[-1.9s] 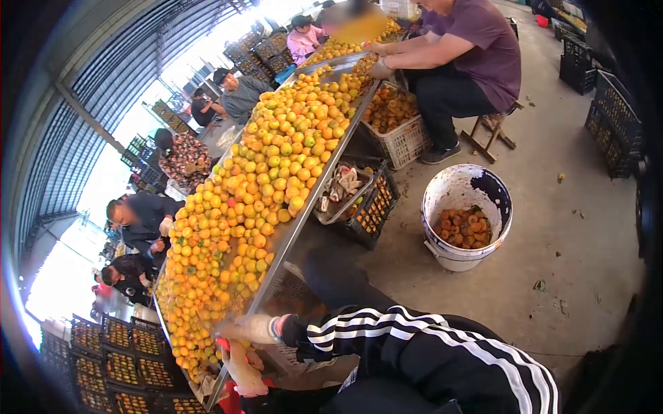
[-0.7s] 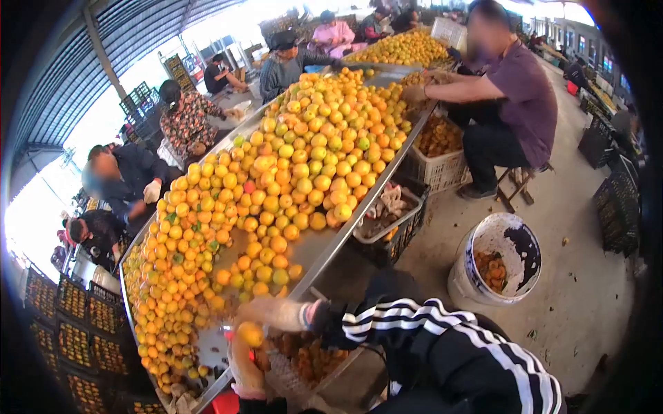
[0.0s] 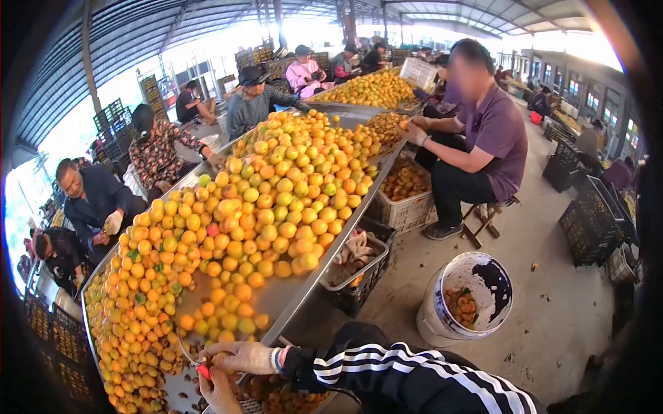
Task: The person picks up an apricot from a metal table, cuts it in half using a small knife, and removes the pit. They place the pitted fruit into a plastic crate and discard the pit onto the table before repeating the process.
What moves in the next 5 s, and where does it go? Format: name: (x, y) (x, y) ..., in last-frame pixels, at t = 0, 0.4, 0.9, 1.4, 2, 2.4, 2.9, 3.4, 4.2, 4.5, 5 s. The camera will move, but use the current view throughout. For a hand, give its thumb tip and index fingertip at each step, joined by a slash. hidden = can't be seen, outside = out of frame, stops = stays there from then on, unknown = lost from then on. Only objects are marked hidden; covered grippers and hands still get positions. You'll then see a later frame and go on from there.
red-handled curved knife: (200, 366) (211, 372) (220, 362) (232, 365) (240, 364) (240, 364) (243, 360) (247, 364) (236, 365) (237, 369) (239, 373)
yellow-orange apricot: (227, 348) (231, 325) (223, 332) (236, 335) (240, 339) (237, 335) (237, 337) (240, 343) (235, 335) (233, 339) (230, 345)
left hand: (214, 367)/(213, 365) (220, 373)/(226, 373) (239, 368)/(237, 365) (247, 370)/(247, 370) (254, 367)/(255, 365) (254, 369)/(256, 368) (254, 367)/(253, 366) (256, 366)/(245, 357) (250, 366)/(240, 357) (250, 368)/(247, 363) (250, 366)/(248, 358)
right hand: (215, 360)/(208, 354) (233, 304)/(223, 317) (227, 305)/(212, 313) (239, 305)/(218, 326) (239, 308)/(221, 333) (241, 303)/(223, 331) (243, 297)/(218, 331) (237, 314)/(225, 333) (220, 343)/(219, 335) (221, 348)/(223, 340) (220, 356)/(221, 337)

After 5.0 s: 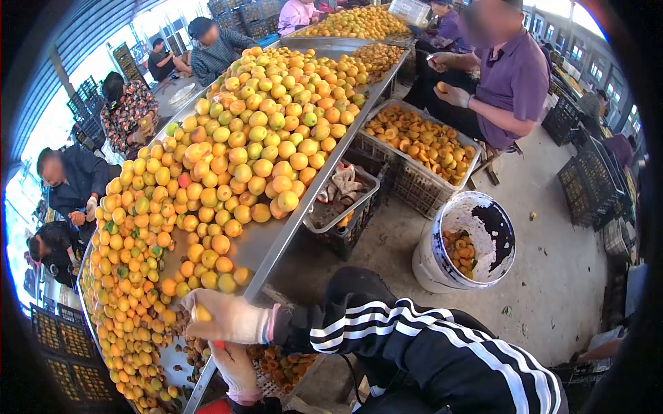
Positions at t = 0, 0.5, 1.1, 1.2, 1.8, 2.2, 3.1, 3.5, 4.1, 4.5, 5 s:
red-handled curved knife: (218, 343) (192, 347) (211, 369) (208, 368) (204, 360) (242, 370) (160, 360) (154, 369) (178, 405) (184, 402) (181, 376)
yellow-orange apricot: (201, 314) (207, 277) (213, 355) (210, 353) hidden hidden (185, 363) (188, 343) (197, 348) (204, 351) (208, 340)
left hand: (228, 334)/(226, 324) (206, 341)/(210, 340) (223, 356)/(197, 342) (215, 352)/(196, 340) (214, 349)/(203, 351) (243, 373)/(229, 375) (176, 363)/(187, 356) (167, 360)/(170, 345) (203, 385)/(188, 370) (210, 382)/(196, 369) (200, 356)/(190, 347)
right hand: (190, 329)/(191, 305) (192, 273)/(198, 278) (199, 337)/(210, 354) (198, 334)/(200, 351) (204, 352)/(200, 348) (229, 356)/(239, 372) (193, 350)/(210, 350) (176, 330)/(175, 335) (174, 326)/(186, 352) (183, 332)/(194, 356) (189, 317)/(196, 334)

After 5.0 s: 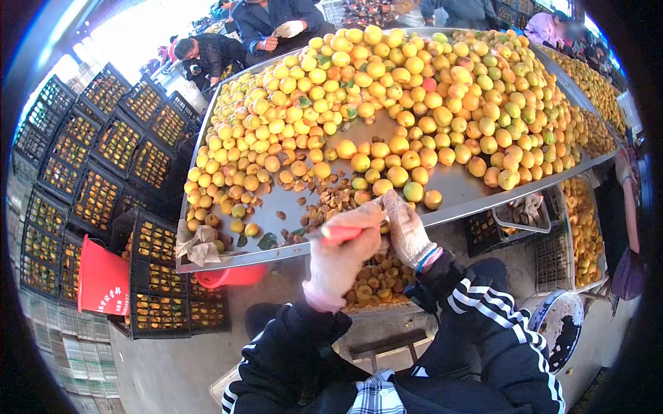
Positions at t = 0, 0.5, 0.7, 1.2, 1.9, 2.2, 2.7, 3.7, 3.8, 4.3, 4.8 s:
red-handled curved knife: (329, 234) (316, 234) (323, 235) (359, 250) (327, 239) (338, 226) (352, 241) (287, 184) (346, 194) (348, 182) (301, 181)
yellow-orange apricot: (384, 225) (390, 206) (390, 203) (387, 208) (383, 214) hidden hidden (381, 206) (378, 212) (372, 235) hidden
left hand: (376, 234)/(374, 219) (372, 228)/(364, 210) (377, 228)/(367, 206) (392, 230)/(386, 213) (374, 226)/(364, 206) (375, 220)/(366, 203) (384, 224)/(381, 208) (338, 204)/(337, 191) (358, 211)/(353, 194) (361, 211)/(362, 214) (317, 198)/(317, 192)
right hand: (392, 193)/(374, 210) (405, 175)/(373, 184) (408, 175)/(376, 179) (396, 189)/(376, 188) (385, 192)/(371, 191) (376, 191)/(369, 195) (376, 187)/(366, 185) (386, 197)/(368, 186) (378, 197)/(360, 191) (365, 244)/(363, 202) (408, 202)/(414, 184)

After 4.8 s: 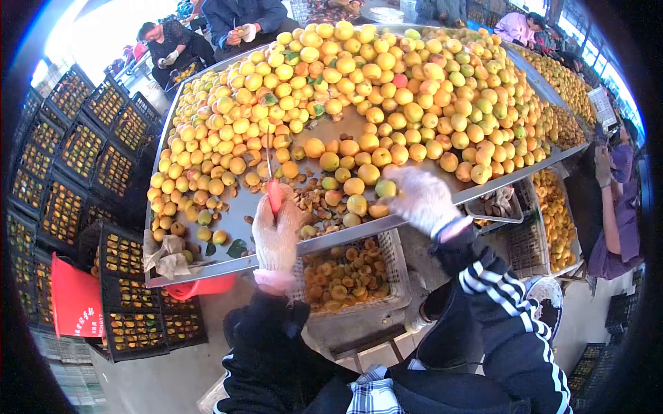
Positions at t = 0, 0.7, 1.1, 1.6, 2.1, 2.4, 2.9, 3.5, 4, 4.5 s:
red-handled curved knife: (271, 184) (346, 217) (355, 216) (362, 220) (358, 219) (354, 231) (350, 235) (343, 234) (370, 258) (327, 203)
greenish-yellow apricot: (397, 191) (376, 180) (379, 185) (377, 189) (373, 195) (377, 203) (376, 205) (381, 202) hidden hidden
left hand: (289, 202)/(289, 195) (356, 236)/(358, 232) (359, 228)/(362, 233) (367, 230)/(359, 230) (368, 232)/(359, 226) (365, 240)/(352, 234) (363, 243)/(347, 236) (361, 248)/(352, 239) (372, 262)/(358, 230) (344, 213)/(346, 225)
right hand: (385, 201)/(389, 182) (392, 174)/(367, 161) (413, 151)/(360, 171) (408, 156)/(362, 175) (396, 171)/(362, 173) (362, 223)/(362, 183) (362, 232)/(364, 179) (368, 220)/(365, 191) (358, 237)/(338, 242) (354, 212)/(346, 220)

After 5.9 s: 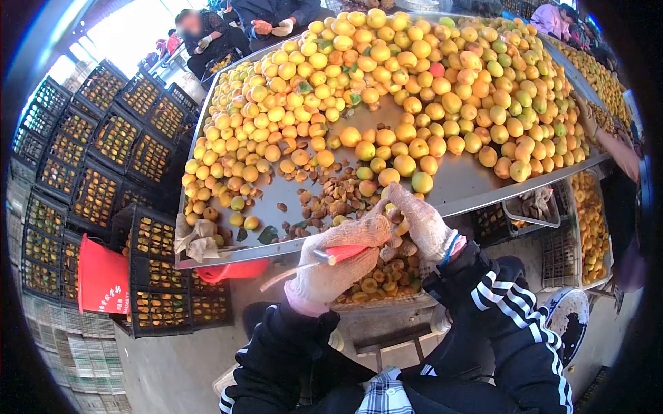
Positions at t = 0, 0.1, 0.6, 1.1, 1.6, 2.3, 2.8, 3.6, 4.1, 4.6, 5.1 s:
red-handled curved knife: (326, 257) (335, 264) (351, 257) (300, 203) (281, 217) (328, 207) (387, 219) (375, 231) (367, 235) (371, 219) (344, 201)
greenish-yellow apricot: (395, 217) (395, 219) (388, 193) (369, 199) hidden hidden hidden hidden hidden hidden hidden
orange apricot: (436, 146) (436, 146) (436, 146) (436, 146) (436, 146) (421, 144) (397, 184) (404, 216) (378, 210) (377, 206) (351, 210)
left hand: (377, 256)/(379, 233) (381, 254)/(385, 233) (391, 232)/(395, 217) (325, 190)/(321, 183) (324, 208)/(323, 198) (343, 220)/(348, 220) (398, 238)/(396, 234) (386, 240)/(379, 235) (384, 245)/(372, 234) (380, 230)/(382, 242) (357, 211)/(352, 206)
right hand: (396, 184)/(376, 212) (396, 183)/(371, 214) (397, 172)/(372, 189) (382, 168)/(348, 188) (403, 181)/(406, 171) (441, 142)/(428, 136) (442, 147)/(395, 160) (373, 227)/(380, 191) (364, 233)/(368, 186) (389, 194)/(362, 184) (375, 230)/(362, 210)

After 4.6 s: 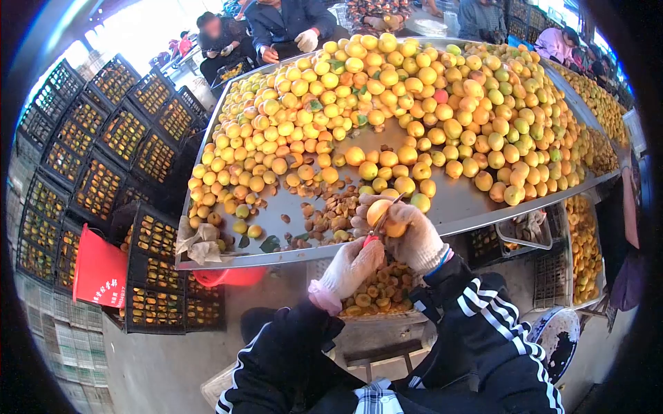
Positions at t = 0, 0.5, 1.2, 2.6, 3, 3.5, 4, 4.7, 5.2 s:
red-handled curved knife: (372, 234) (348, 215) (292, 215) (290, 231) (304, 215) (380, 229) (389, 225) (376, 242) (372, 245)
orange apricot: (385, 217) (361, 221) (372, 231) hidden hidden hidden hidden hidden hidden
yellow apricot: (421, 172) (421, 172) (421, 172) (420, 168) (414, 173) (410, 200) (407, 201) (400, 222) (398, 222)
left hand: (380, 244)/(381, 256) (360, 226)/(355, 221) (326, 220)/(336, 210) (329, 220)/(329, 214) (334, 222)/(340, 223) (389, 252)/(393, 250) (391, 237)/(389, 239) (386, 249)/(380, 247) (384, 250)/(377, 244)
right hand: (390, 212)/(365, 201) (375, 244)/(364, 225) (387, 204)/(364, 209) (417, 169)/(423, 162) (411, 179)/(417, 163) (447, 171)/(394, 174) (435, 175)/(390, 190) (380, 236)/(387, 201) (379, 241)/(385, 198)

